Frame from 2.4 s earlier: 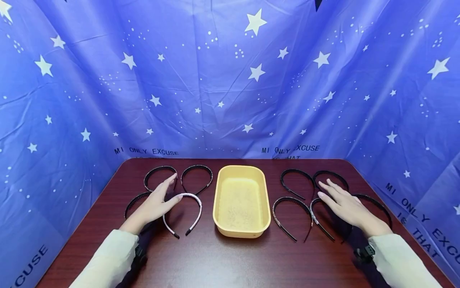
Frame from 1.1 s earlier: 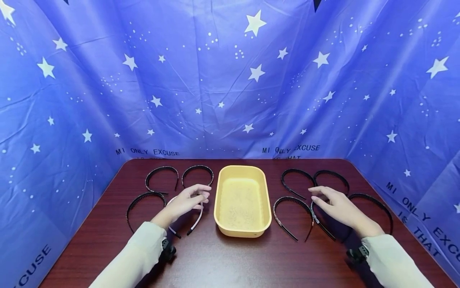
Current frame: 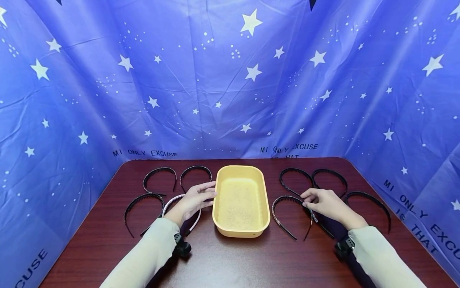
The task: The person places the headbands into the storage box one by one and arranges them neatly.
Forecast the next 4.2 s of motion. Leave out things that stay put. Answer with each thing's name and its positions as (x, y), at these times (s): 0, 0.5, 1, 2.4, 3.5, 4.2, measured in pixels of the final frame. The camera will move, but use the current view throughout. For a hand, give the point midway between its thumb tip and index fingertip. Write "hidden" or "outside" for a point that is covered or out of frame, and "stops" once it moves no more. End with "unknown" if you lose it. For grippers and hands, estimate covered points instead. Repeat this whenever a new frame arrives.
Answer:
black toothed headband: (292, 217) (291, 217) (292, 215) (287, 197) (262, 193) (253, 189)
right hand: (307, 202) (305, 203) (304, 199) (300, 181) (276, 180) (266, 175)

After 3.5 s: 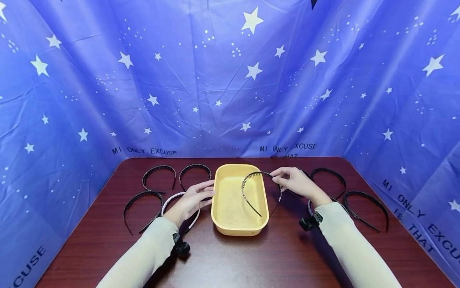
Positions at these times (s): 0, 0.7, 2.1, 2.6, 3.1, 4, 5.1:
black toothed headband: (261, 192) (252, 187) (236, 187) (235, 188) (235, 188) (238, 194) (238, 194)
right hand: (276, 179) (266, 174) (250, 174) (250, 174) (250, 174) (251, 174) (268, 173)

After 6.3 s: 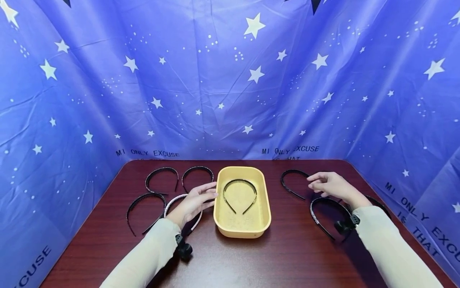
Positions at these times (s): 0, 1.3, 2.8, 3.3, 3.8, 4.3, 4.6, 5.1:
black toothed headband with gray trim: (331, 218) (331, 218) (331, 218) (332, 218) (333, 216) (327, 211) (322, 206) (310, 200)
right hand: (313, 184) (345, 202) (344, 205) (344, 204) (345, 201) (341, 197) (336, 193) (324, 187)

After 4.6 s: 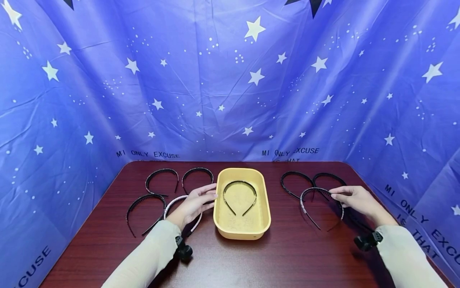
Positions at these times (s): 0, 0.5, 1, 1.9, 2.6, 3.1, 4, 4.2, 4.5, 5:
black toothed headband with gray trim: (321, 207) (310, 202) (298, 197) (279, 190) (261, 189) (253, 190) (242, 191) stops
right hand: (335, 195) (323, 188) (311, 183) (291, 176) (273, 174) (265, 175) (254, 175) stops

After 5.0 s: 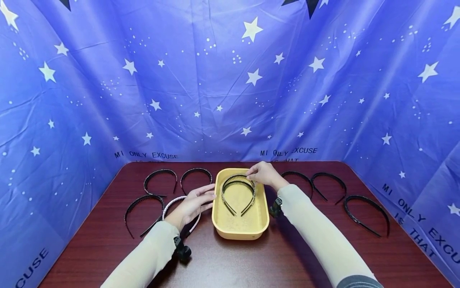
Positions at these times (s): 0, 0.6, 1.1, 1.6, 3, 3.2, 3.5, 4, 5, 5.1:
right hand: (250, 177) (250, 178) (249, 178) (249, 178) (257, 175) (261, 176) (267, 176) (283, 176) (321, 180) (325, 181)

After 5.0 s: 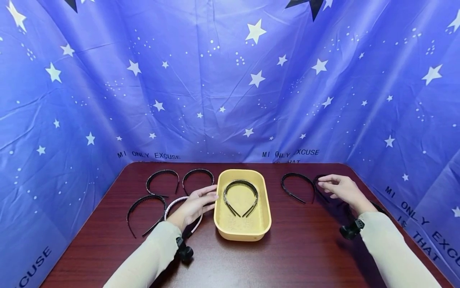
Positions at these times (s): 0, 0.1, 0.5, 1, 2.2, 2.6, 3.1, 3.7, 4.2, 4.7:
right hand: (324, 182) (328, 183) (344, 187) (362, 191) (374, 201) (374, 201) (376, 203) (374, 207) stops

